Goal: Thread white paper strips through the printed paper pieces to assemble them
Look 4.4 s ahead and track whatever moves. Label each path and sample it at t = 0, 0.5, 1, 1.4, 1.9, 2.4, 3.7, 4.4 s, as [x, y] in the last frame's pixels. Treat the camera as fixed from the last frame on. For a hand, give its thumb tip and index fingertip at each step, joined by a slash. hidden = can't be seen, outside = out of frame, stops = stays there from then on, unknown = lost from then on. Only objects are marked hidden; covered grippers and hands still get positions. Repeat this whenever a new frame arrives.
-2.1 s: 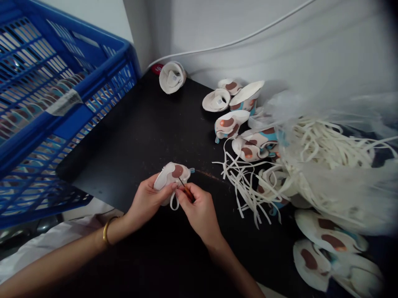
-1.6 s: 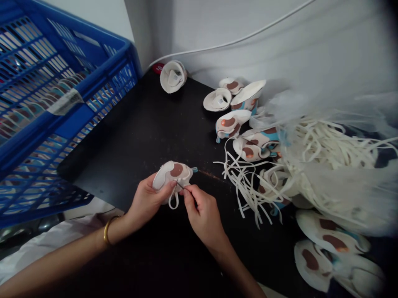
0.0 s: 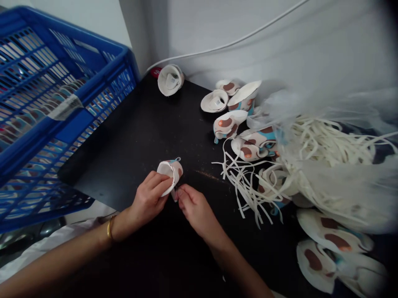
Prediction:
white and brown shoe upper with blue tabs: [170, 174] [170, 171] [171, 174] [173, 176] [165, 164] [182, 187] [180, 184] [177, 185]
thin lacing hook tool: [176, 190] hidden hidden hidden hidden [198, 178] [205, 165] [194, 188]
white flat lace: [174, 195] [174, 193] [175, 196] [174, 200] [161, 185] hidden [179, 184] [180, 190]
left hand: [169, 184]/[177, 184] [169, 182]/[177, 180] [172, 184]/[181, 182] [174, 187]/[182, 187] [161, 175]/[168, 175] [175, 193]/[187, 192] [180, 178]/[182, 175] [180, 181]/[180, 180]
right hand: [179, 190]/[179, 199] [177, 186]/[178, 193] [179, 188]/[180, 195] [180, 187]/[183, 197] [197, 195]/[192, 202] [189, 189]/[185, 189] [194, 164]/[192, 164] [188, 185]/[190, 195]

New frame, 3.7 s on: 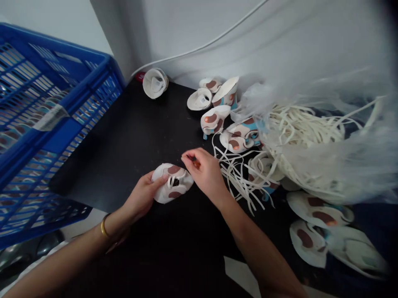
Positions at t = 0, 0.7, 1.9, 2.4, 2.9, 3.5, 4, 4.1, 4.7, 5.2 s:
white and brown shoe upper with blue tabs: [172, 181] [169, 182] [172, 178] [166, 172] [165, 176] [164, 174] [161, 171] [161, 171] [161, 172] [164, 168]
thin lacing hook tool: [193, 161] [186, 183] [193, 181] [184, 185] [187, 184] [192, 181] [184, 186] [181, 191] [176, 189] hidden
white flat lace: [170, 181] [173, 187] [181, 174] [174, 174] [173, 177] [172, 176] [168, 175] [168, 175] [169, 177] hidden
left hand: [171, 175]/[173, 173] [171, 178]/[172, 178] [155, 167]/[171, 175] [149, 173]/[162, 179] [169, 186]/[171, 186] [172, 188]/[170, 186] [167, 182]/[165, 182] [166, 182]/[164, 183] [167, 184]/[166, 184] [159, 181]/[164, 184]
right hand: [183, 160]/[182, 161] [180, 182]/[183, 191] [181, 179]/[182, 179] [173, 179]/[175, 181] [178, 179]/[176, 181] [175, 178]/[178, 181] [184, 188]/[179, 187] [182, 194]/[175, 190] [179, 191]/[173, 191] [170, 185]/[167, 192]

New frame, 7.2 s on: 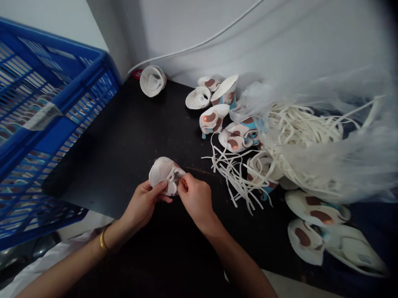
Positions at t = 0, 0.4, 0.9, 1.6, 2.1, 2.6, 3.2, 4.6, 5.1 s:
white and brown shoe upper with blue tabs: [165, 175] [169, 177] [169, 174] [169, 175] [170, 175] [167, 174] [168, 176] [167, 184] [165, 183]
thin lacing hook tool: [182, 180] [190, 173] [179, 174] [183, 168] [191, 173] [190, 178] hidden [182, 191] [179, 187]
left hand: [170, 183]/[170, 184] [170, 179]/[172, 183] [171, 176]/[172, 175] [169, 173]/[166, 182] [168, 174]/[168, 183] [166, 176]/[170, 178] [169, 181]/[172, 184] [168, 184]/[171, 187] [165, 176]/[167, 178]
right hand: [182, 182]/[179, 183] [186, 176]/[180, 171] [171, 180]/[174, 180] [175, 174]/[179, 174] [181, 174]/[183, 171] [181, 177]/[182, 175] [185, 173]/[181, 177] [170, 188]/[176, 198] [169, 185]/[171, 193]

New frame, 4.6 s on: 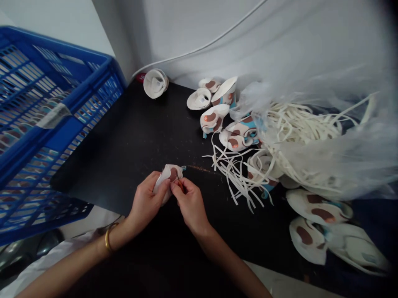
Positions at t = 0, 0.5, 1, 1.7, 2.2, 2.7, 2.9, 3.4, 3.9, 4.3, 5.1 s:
white and brown shoe upper with blue tabs: [169, 180] [166, 178] [165, 177] [176, 173] [178, 183] [178, 176] [177, 179] [178, 177] [175, 177] [173, 177] [175, 173]
thin lacing hook tool: [182, 186] [180, 182] [190, 179] [208, 174] [184, 180] hidden hidden hidden hidden hidden hidden
left hand: [169, 179]/[172, 182] [166, 171]/[169, 174] [162, 165]/[167, 167] [170, 185]/[184, 184] [174, 176]/[177, 171] [168, 173]/[172, 171] [169, 171]/[175, 173] [173, 169]/[176, 173] [177, 179]/[173, 172] [175, 176]/[171, 174] [174, 172]/[174, 170]
right hand: [171, 183]/[177, 193] [170, 180]/[172, 188] [179, 180]/[181, 179] [201, 173]/[197, 162] [183, 187]/[183, 172] [181, 196]/[170, 195] [182, 197]/[175, 199] [186, 179]/[181, 179] [186, 173]/[177, 164] [181, 174]/[172, 167] [183, 175]/[173, 168]

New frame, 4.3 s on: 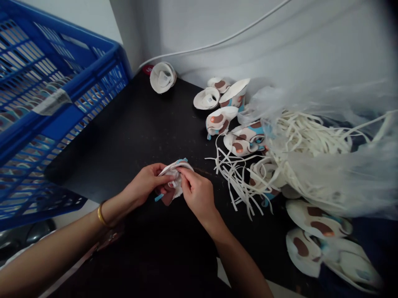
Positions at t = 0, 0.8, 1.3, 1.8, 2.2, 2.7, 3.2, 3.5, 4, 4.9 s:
white and brown shoe upper with blue tabs: [174, 178] [177, 174] [177, 174] [180, 170] [180, 170] [181, 170] [180, 171] [180, 171] [179, 169] [175, 164]
thin lacing hook tool: hidden hidden [193, 187] [198, 176] [191, 177] [189, 177] [188, 177] [186, 178] hidden hidden
left hand: [177, 177]/[172, 175] [176, 173]/[176, 170] [176, 168]/[177, 171] [180, 179]/[181, 169] [176, 177]/[179, 165] [180, 174]/[181, 165] [185, 175]/[179, 166] [184, 176]/[178, 168] [182, 171]/[179, 164] [172, 162]/[175, 161]
right hand: [184, 175]/[175, 167] [185, 177]/[176, 168] [188, 184]/[188, 174] [197, 175]/[195, 167] [190, 177]/[188, 167] [191, 180]/[187, 168] [189, 180]/[184, 168] [187, 180]/[183, 168] [188, 174]/[184, 167] [200, 195]/[196, 184]

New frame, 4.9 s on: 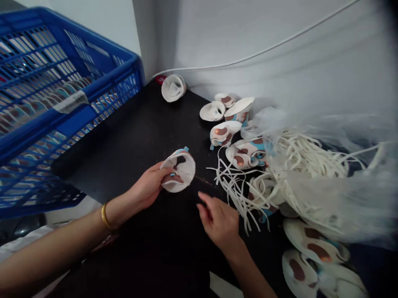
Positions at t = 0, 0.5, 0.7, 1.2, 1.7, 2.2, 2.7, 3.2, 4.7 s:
white and brown shoe upper with blue tabs: [178, 171] [194, 186] [194, 188] [180, 195] [165, 185] [163, 175] [172, 133] [171, 89] [164, 85]
white flat lace: hidden hidden [195, 190] [181, 193] [167, 183] [164, 176] hidden hidden hidden
left hand: [176, 168]/[178, 168] [180, 173]/[182, 168] [188, 184]/[186, 183] [172, 184]/[176, 183] [159, 186]/[171, 169] [162, 179]/[167, 167] [140, 134]/[148, 112] [156, 96]/[158, 98] unknown
right hand: [199, 204]/[197, 192] [205, 193]/[199, 190] [208, 181]/[204, 184] [194, 203]/[187, 188] [179, 189]/[173, 176] [169, 181]/[169, 169] [181, 141]/[170, 138] [180, 93]/[175, 92] [79, 101]/[84, 109]

